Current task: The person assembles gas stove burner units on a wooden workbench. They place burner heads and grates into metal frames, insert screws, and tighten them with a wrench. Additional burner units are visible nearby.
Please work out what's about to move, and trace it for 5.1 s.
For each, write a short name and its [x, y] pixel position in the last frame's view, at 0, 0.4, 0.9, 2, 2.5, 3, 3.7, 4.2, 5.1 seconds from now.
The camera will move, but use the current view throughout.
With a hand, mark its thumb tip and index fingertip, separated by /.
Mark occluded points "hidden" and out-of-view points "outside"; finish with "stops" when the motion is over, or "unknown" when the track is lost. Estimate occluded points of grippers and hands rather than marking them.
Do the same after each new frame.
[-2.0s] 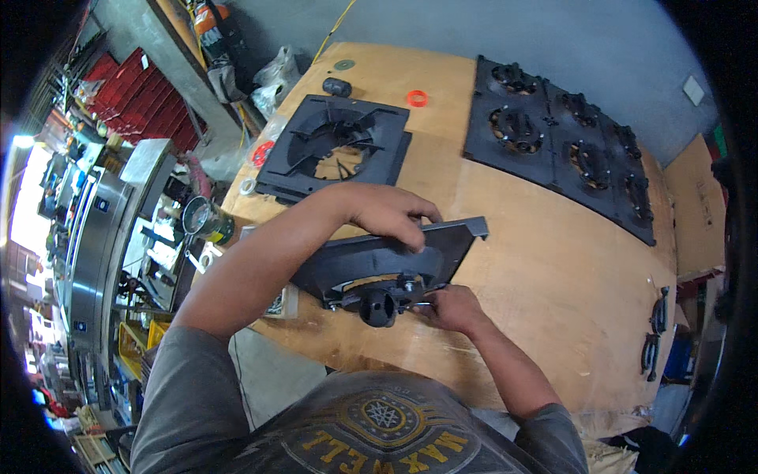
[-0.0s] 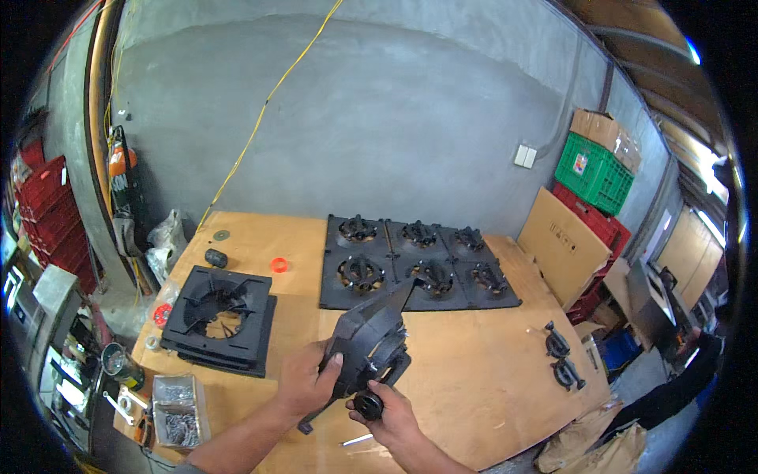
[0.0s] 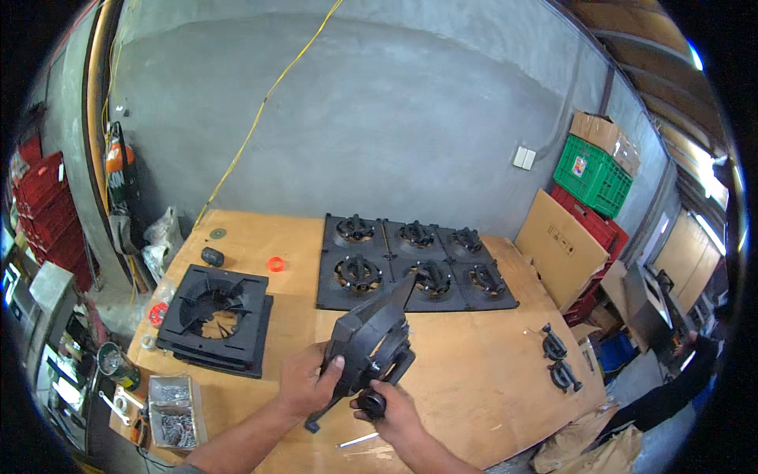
black assembled burner unit: [367, 341] [413, 324] [372, 231] [348, 221] stops
black square stove frame with grate: [214, 312] [214, 312] [214, 312] [214, 312] [214, 312] [212, 311] [188, 278] [236, 403] [306, 410]
black round burner head: [564, 377] [564, 377] [564, 377] [564, 377] [564, 377] [564, 377] [564, 377] [542, 390] [498, 412]
left hand: [346, 362]/[345, 345] [341, 396]/[331, 379] [335, 404]/[329, 391] [333, 409]/[330, 396] [330, 391]/[327, 376] [259, 334]/[236, 306] [193, 238]/[200, 258] [193, 375]/[211, 376] [371, 398]/[339, 408]
right hand: [375, 378]/[363, 381] [429, 318]/[429, 316] [392, 213]/[392, 217] [356, 229]/[366, 220] [363, 422]/[368, 404] [372, 446]/[385, 432] [515, 473]/[523, 468] [540, 311]/[542, 301] [492, 417]/[501, 407]

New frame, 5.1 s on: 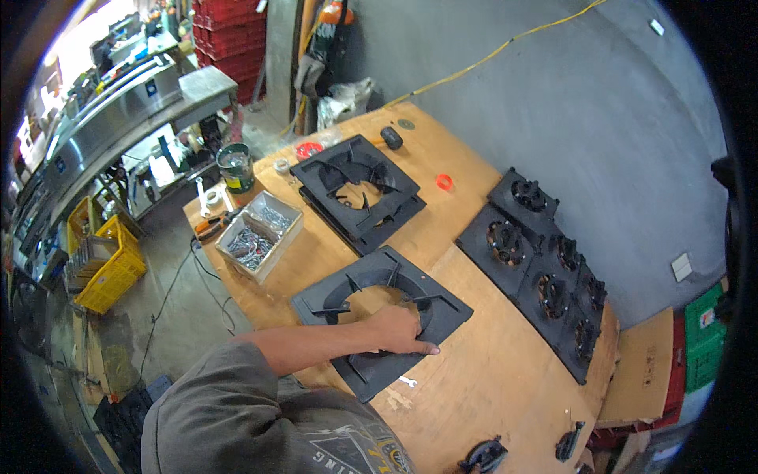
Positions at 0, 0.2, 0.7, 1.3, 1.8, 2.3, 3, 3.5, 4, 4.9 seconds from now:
black square stove frame with grate: [379, 318] [371, 318] [361, 319] [363, 318] [364, 319] [364, 319] [391, 311] [361, 301] [341, 290] [376, 328]
black round burner head: [484, 455] [467, 456] [462, 457] [458, 451] [435, 409] [417, 407] [420, 440] [386, 347] [376, 335] [372, 334]
left hand: [437, 352]/[403, 339] [419, 368]/[395, 350] [384, 371]/[384, 355] [376, 332]/[381, 320] [389, 347]/[398, 321] [381, 362]/[393, 329] [420, 319]/[437, 304] [403, 262]/[412, 256] [388, 248]/[390, 249] [358, 280]/[348, 265]
right hand: [476, 454]/[488, 453] [455, 465]/[468, 470] [452, 467]/[463, 473] [444, 461]/[449, 470] [426, 428]/[439, 422] [407, 423]/[416, 416] [428, 452]/[443, 437] [404, 358]/[395, 342] [407, 338]/[390, 334] [394, 351]/[388, 348]

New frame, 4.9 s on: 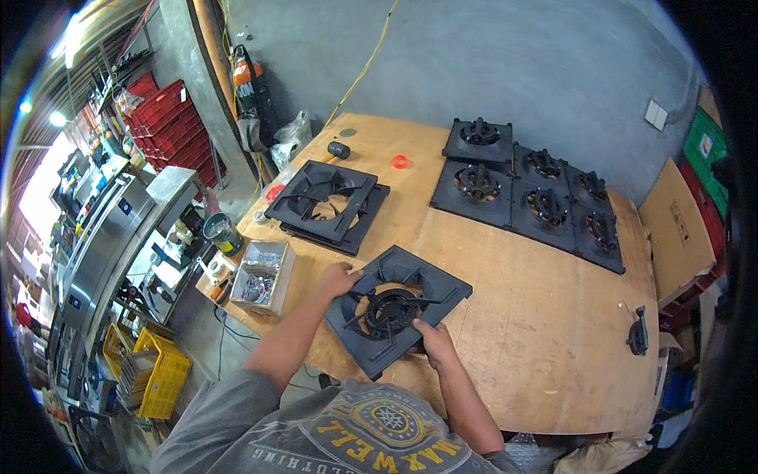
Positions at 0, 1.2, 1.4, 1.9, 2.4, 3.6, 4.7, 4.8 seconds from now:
black square stove frame with grate: [394, 308] [405, 315] stops
left hand: [361, 275]/[349, 268] [361, 300]/[379, 306] [365, 305]/[384, 309] [371, 311]/[388, 309] [282, 277]/[283, 274] [267, 281]/[269, 281] [274, 303]/[276, 300] [274, 301]/[274, 296]
right hand: [416, 319]/[412, 320] [456, 349]/[449, 346] [457, 352]/[454, 351] [458, 352]/[459, 353] [491, 366]/[499, 365] [473, 338]/[483, 332] [451, 348]/[460, 340] [450, 349]/[459, 340]

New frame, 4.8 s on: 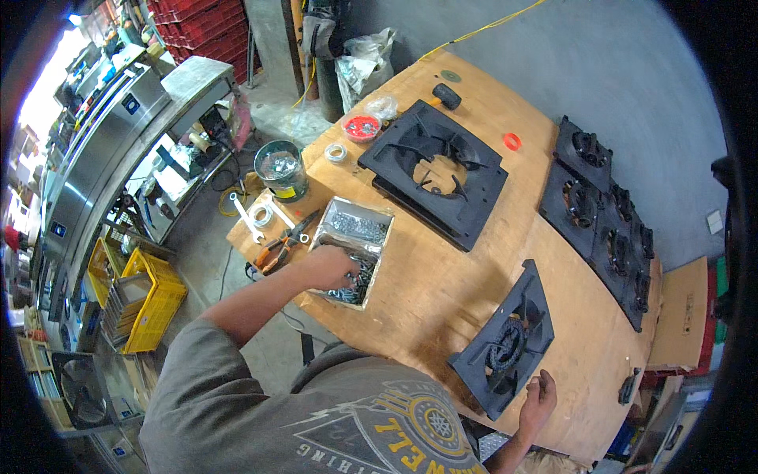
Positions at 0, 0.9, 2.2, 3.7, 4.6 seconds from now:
left hand: [348, 285]/[346, 276] [428, 299]/[425, 292] [355, 228]/[348, 217] [355, 225]/[353, 221] [434, 283]/[436, 273]
right hand: [535, 381]/[541, 372] [525, 381]/[532, 371] [503, 330]/[506, 325] [497, 325]/[501, 318] [522, 365]/[523, 362]

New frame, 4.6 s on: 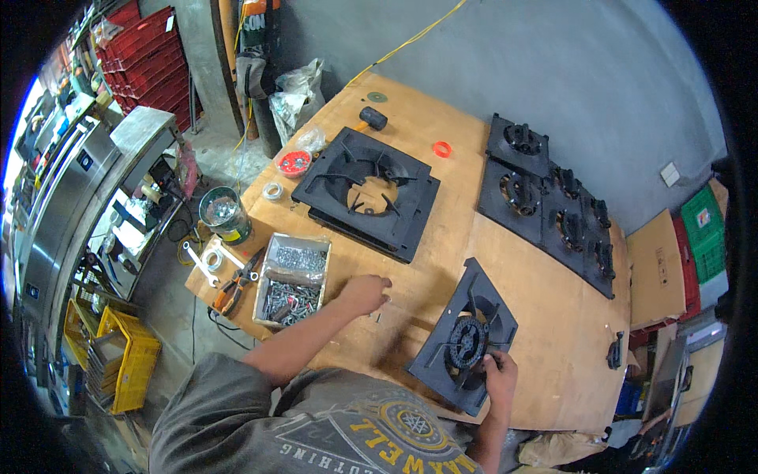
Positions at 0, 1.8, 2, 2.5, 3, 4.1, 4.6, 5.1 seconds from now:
silver bolt: hidden [471, 370] [472, 370] [473, 348] [442, 322] stops
left hand: [383, 299]/[384, 289] [306, 260]/[301, 255] [305, 263]/[294, 253] [405, 323]/[402, 322] [428, 318]/[425, 321] [431, 312]/[434, 318] [420, 322]/[427, 329] [423, 319]/[433, 326]
right hand: [488, 359]/[490, 356] [472, 370]/[475, 366] [472, 371]/[475, 367] [470, 350]/[471, 345] [439, 323]/[438, 320] stops

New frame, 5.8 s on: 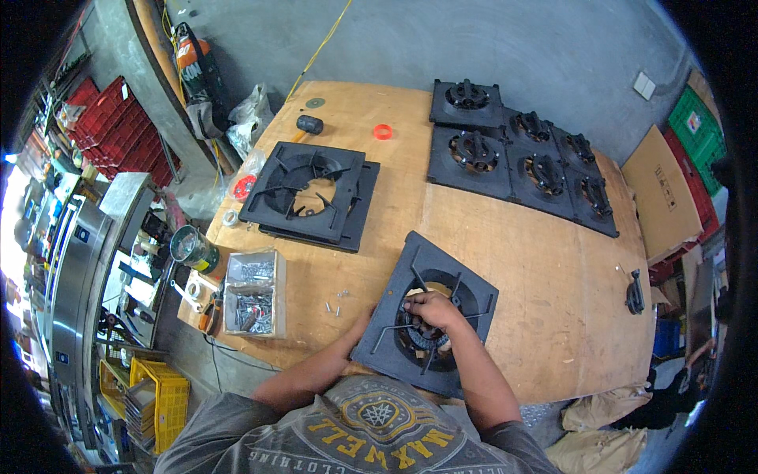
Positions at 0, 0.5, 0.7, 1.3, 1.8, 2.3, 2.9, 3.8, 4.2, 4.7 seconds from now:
silver bolt: [406, 306] [408, 306] [409, 306] [410, 306] [405, 306] [405, 306] [405, 306] [405, 306] [405, 306] [394, 295]
silver bolt: [328, 308] [328, 308] [328, 308] [328, 308] [328, 308] [381, 320] [441, 353] [438, 355] [438, 351] hidden
left hand: [385, 317]/[397, 320] [385, 310]/[391, 305] [383, 320]/[383, 302] [383, 317]/[379, 308] [333, 311]/[322, 310] [380, 322]/[381, 323] [338, 298]/[330, 286] [341, 293]/[337, 290] [363, 338]/[368, 332] [377, 368]/[389, 354]
right hand: [405, 308]/[404, 305] [407, 307]/[407, 303] [407, 307]/[407, 304] [409, 306]/[410, 302] [415, 314]/[419, 299] [383, 334]/[382, 313] [441, 359]/[443, 350] [443, 362]/[437, 358] [438, 360]/[438, 353] [421, 356]/[418, 347]

